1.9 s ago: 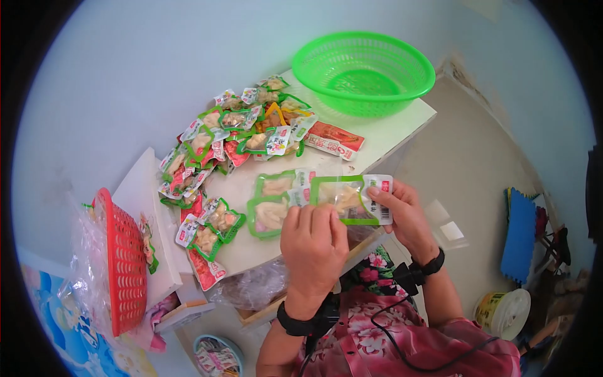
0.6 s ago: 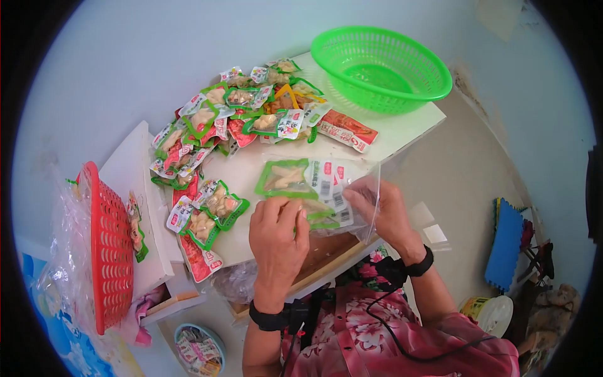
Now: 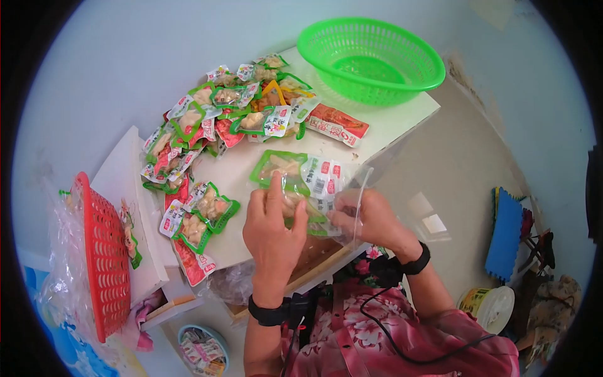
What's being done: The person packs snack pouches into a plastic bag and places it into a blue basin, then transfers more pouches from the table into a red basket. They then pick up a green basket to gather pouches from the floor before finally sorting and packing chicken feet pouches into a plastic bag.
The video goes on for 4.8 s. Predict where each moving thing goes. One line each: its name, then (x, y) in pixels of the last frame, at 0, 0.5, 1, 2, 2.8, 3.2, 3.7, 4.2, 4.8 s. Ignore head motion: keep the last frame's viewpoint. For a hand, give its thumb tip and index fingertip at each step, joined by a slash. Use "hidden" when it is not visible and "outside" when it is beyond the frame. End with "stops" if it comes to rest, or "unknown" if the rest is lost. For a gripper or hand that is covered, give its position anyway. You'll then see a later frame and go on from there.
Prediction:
clear plastic zip bag with pouches: (311, 193) (294, 193) (289, 194) (292, 190) (293, 195) (293, 196) (290, 198) (288, 198) (276, 196)
green-edged chicken feet pouch: (303, 207) (284, 204) (290, 209) (296, 202) (293, 211) (291, 211) (290, 211) (283, 211) (272, 212)
left hand: (300, 206)/(278, 174) (299, 228)/(269, 183) (295, 224)/(272, 200) (286, 216)/(277, 197) (272, 188)/(249, 176) (267, 195)/(239, 173) (270, 192)/(256, 179) (245, 216)/(222, 192) (257, 217)/(239, 193)
right hand: (332, 216)/(340, 215) (314, 221)/(318, 215) (322, 207)/(333, 196) (315, 179)/(320, 170) (319, 207)/(327, 201) (312, 208)/(307, 188) (313, 204)/(314, 195) (318, 194)/(321, 189) (300, 193)/(304, 189)

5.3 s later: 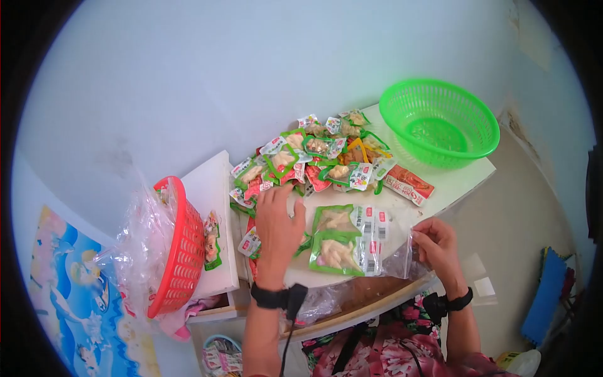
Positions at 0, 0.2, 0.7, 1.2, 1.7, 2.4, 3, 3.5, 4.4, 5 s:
clear plastic zip bag with pouches: (360, 241) (373, 243) (373, 243) (373, 243) (373, 243) (363, 243) stops
green-edged chicken feet pouch: (281, 157) (281, 157) (274, 154) (388, 218) (455, 236) (415, 248) (363, 250) (350, 251) (411, 253) (414, 260)
left hand: (300, 204)/(289, 189) (294, 175)/(280, 159) (281, 158)/(275, 159) (357, 211)/(363, 213) (387, 259)/(373, 242) (402, 269)/(401, 267) (402, 275)/(401, 270) (394, 277)/(393, 271) (386, 270)/(386, 266) (390, 269)/(388, 267)
right hand: (415, 234)/(415, 234) (428, 238)/(428, 238) (434, 247)/(433, 246) (433, 233)/(434, 215) (471, 243)/(468, 237) (436, 255)/(431, 251) (391, 256)/(383, 251) (380, 258)/(375, 258) (445, 258)/(437, 253) (441, 282)/(432, 275)

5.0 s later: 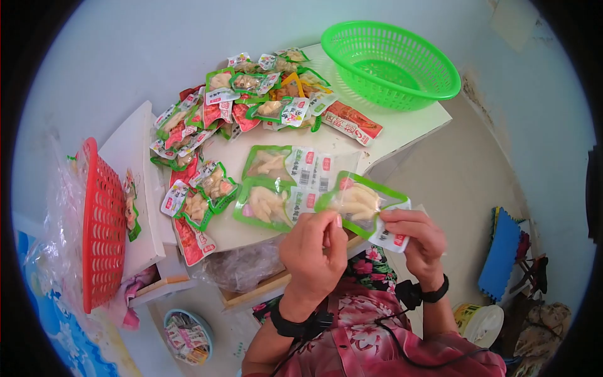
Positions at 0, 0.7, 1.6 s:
green-edged chicken feet pouch: (364, 207) (263, 206) (266, 206)
left hand: (336, 219)/(333, 216) (341, 234)/(341, 228) (225, 126)/(219, 119)
right hand: (399, 234)/(389, 226) (308, 230)/(285, 217) (381, 217)/(376, 217)

